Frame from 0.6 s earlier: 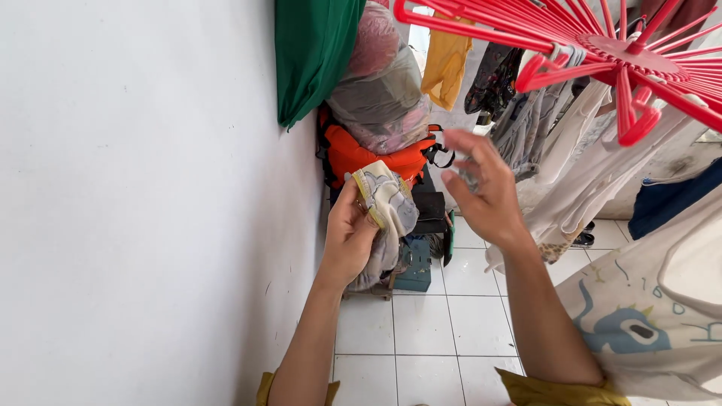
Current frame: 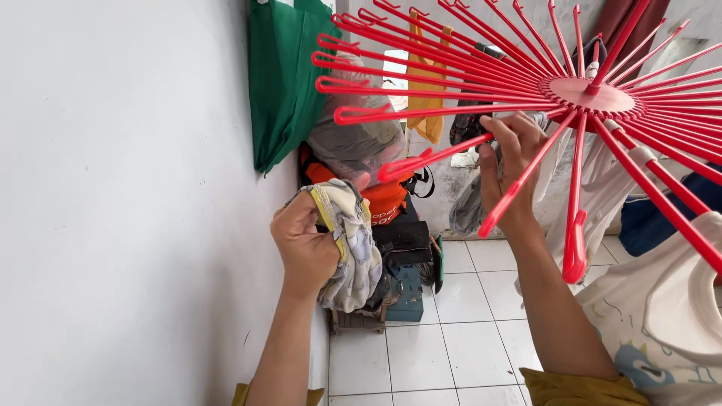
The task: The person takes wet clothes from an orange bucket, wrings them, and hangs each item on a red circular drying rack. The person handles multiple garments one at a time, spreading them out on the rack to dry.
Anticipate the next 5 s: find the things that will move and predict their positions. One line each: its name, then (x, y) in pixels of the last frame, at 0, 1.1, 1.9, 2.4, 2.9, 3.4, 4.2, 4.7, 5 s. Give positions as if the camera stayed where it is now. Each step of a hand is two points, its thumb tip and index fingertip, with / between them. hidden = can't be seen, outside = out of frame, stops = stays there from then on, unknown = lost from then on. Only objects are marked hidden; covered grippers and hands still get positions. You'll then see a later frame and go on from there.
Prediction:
cream patterned garment with yellow trim: (347, 242) (471, 248) (472, 265) (449, 263) hidden hidden hidden hidden hidden
red circular drying rack: (591, 95) (611, 85) (642, 124) (656, 159) hidden hidden hidden hidden hidden
left hand: (380, 208)/(363, 207) (481, 212)/(467, 227) (462, 230)/(458, 221) (422, 237)/(408, 235) (465, 376)/(457, 370) outside outside outside outside
right hand: (483, 147)/(483, 119) (473, 198)/(485, 195) (521, 186)/(501, 165) (472, 241)/(473, 221) outside outside outside outside outside

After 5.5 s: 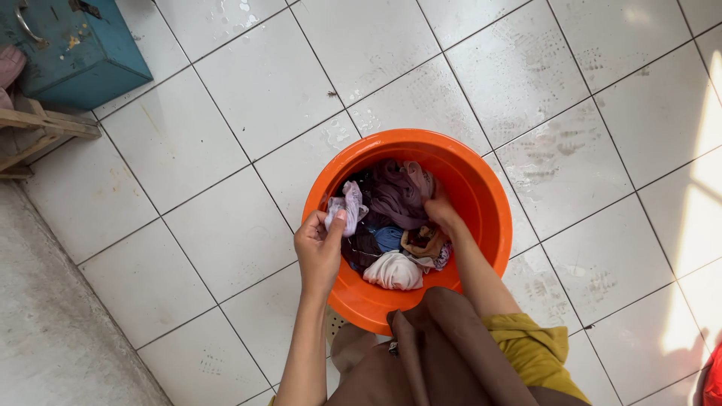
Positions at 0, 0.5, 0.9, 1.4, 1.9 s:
small lilac garment: (346, 208) (353, 228) (385, 246) (439, 267) outside
small whitish garment with green patch: (419, 179) (416, 201) (468, 222) hidden hidden
left hand: (341, 216)/(340, 233) (360, 242)/(353, 224) (382, 255)/(383, 240) (392, 239)/(371, 251) (481, 240)/(541, 309)
right hand: (417, 187)/(429, 178) (441, 232)/(442, 231) (485, 203)/(495, 209) (469, 294)/(457, 286) (649, 372)/(655, 373)

